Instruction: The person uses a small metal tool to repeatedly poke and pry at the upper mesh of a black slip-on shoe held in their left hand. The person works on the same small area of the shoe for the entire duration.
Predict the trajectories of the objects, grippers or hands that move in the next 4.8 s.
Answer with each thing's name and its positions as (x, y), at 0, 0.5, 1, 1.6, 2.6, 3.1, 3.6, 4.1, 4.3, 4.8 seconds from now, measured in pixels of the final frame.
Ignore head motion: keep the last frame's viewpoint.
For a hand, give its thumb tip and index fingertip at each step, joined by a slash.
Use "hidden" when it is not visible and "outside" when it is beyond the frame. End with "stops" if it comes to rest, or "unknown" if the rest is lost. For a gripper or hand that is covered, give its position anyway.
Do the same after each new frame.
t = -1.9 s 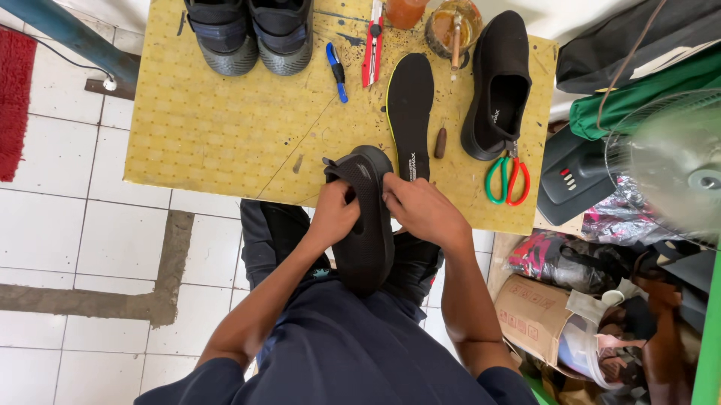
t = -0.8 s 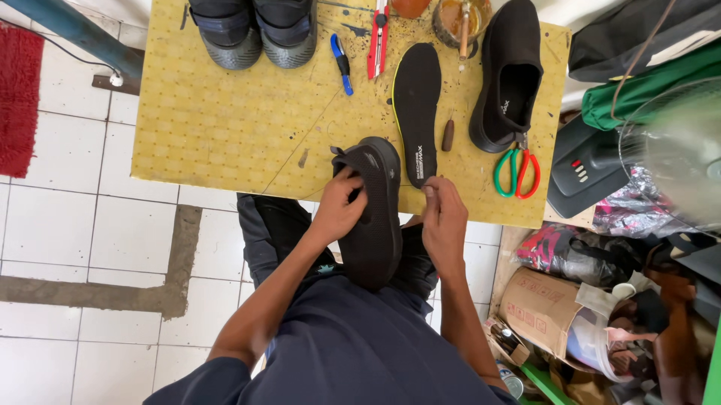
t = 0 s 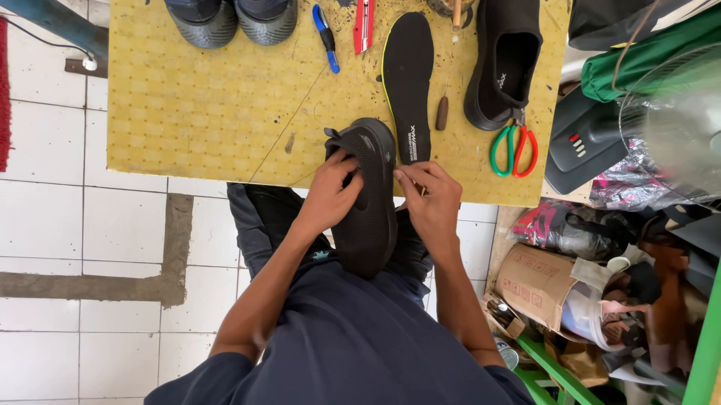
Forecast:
black slip-on shoe: (365, 198) (360, 198) (361, 196) (360, 196) (356, 195) (354, 193) stops
small metal awl with brown handle: (419, 189) hidden hidden (399, 219) hidden hidden (395, 196) (451, 187) (400, 202) (371, 191)
left hand: (363, 176)/(370, 186) (361, 176)/(371, 182) (362, 174)/(357, 201) (357, 169)/(368, 192) (357, 184)/(360, 184) (360, 182)/(357, 184) (243, 152)/(252, 154) (361, 197)/(361, 190) (355, 190)/(359, 187) (354, 191)/(358, 183)
right hand: (399, 178)/(396, 173) (400, 181)/(392, 196) (503, 239)/(512, 215) (370, 242)/(375, 228) (356, 197)/(387, 218) (355, 193)/(386, 211) (373, 189)/(379, 199) (443, 180)/(453, 157) (415, 197)/(398, 199) (376, 197)/(365, 187)

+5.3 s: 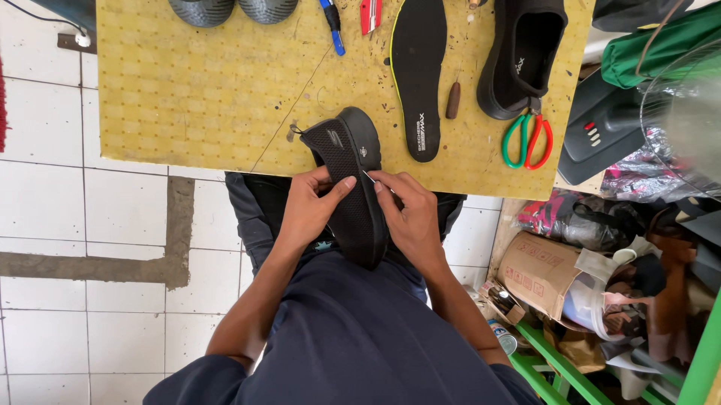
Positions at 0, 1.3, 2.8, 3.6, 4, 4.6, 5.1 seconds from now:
small metal awl with brown handle: (377, 185) (386, 170) (389, 173) (406, 192) (415, 201) (411, 207) (411, 188)
left hand: (360, 184)/(363, 175) (339, 171)/(360, 158) (310, 167)/(314, 171) (365, 176)/(367, 177) (371, 171)/(366, 163) (362, 167)/(359, 183) (365, 178)/(363, 188)
right hand: (381, 188)/(369, 180) (372, 176)/(380, 179) (386, 179)/(385, 183) (391, 178)/(387, 182) (443, 170)/(432, 175) (411, 200)/(411, 171) (399, 170)/(393, 166)

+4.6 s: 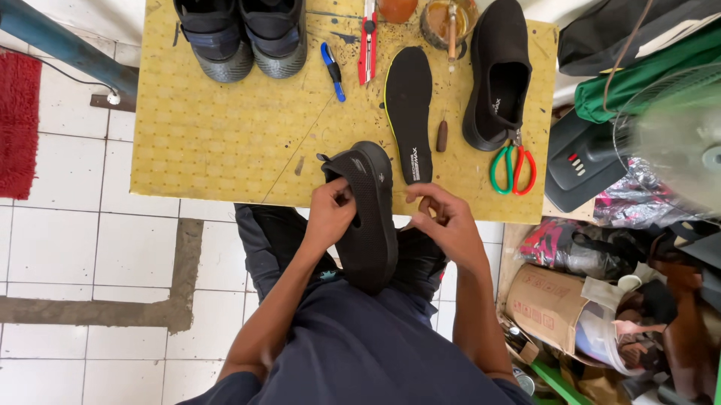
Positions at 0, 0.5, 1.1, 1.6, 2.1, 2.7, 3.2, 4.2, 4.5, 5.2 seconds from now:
small metal awl with brown handle: (408, 226) (407, 211) (503, 332) hidden hidden hidden hidden (386, 209) (371, 205) (372, 206)
left hand: (362, 195)/(360, 210) (365, 205)/(364, 214) (347, 206)/(351, 219) (345, 205)/(345, 221) (325, 200)/(324, 207) (357, 201)/(356, 207) (360, 204)/(359, 207) (358, 208)/(353, 205) stops
right hand: (407, 219)/(406, 195) (395, 195)/(390, 192) (494, 334)/(490, 328) (397, 219)/(398, 241) (359, 227)/(387, 194) (357, 220)/(388, 229) (358, 219)/(391, 236) (385, 221)/(376, 209) (378, 214)/(365, 204) (379, 212)/(367, 204)

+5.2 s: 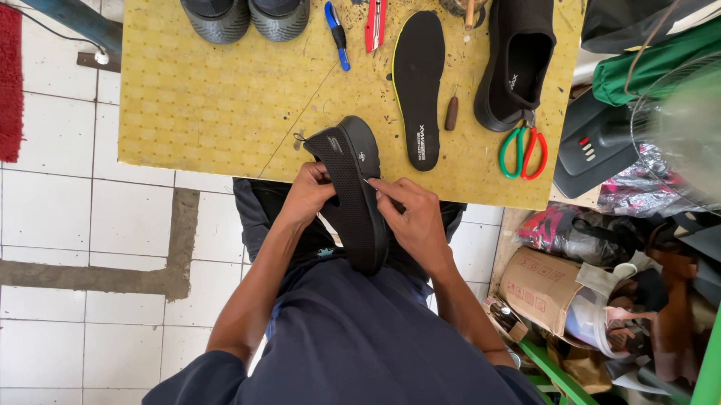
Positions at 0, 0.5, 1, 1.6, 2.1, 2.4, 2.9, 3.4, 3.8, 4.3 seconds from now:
small metal awl with brown handle: (375, 188) (386, 184) hidden hidden hidden hidden hidden (418, 208) (413, 215) (408, 197)
left hand: (359, 188)/(355, 180) (366, 188)/(362, 177) (368, 189)/(364, 173) (320, 174)/(324, 172) (377, 182)/(377, 177) (375, 180)/(374, 175) (378, 187)/(378, 183) (379, 181)/(375, 173) (361, 172)/(350, 195) (364, 177)/(349, 204)
right hand: (382, 195)/(370, 186) (379, 188)/(373, 188) (367, 184)/(377, 186) (397, 183)/(392, 191) (393, 187)/(385, 188) (394, 186)/(381, 186) (384, 182)/(386, 192) (438, 183)/(423, 189) (415, 184)/(405, 192) (389, 185)/(387, 176)

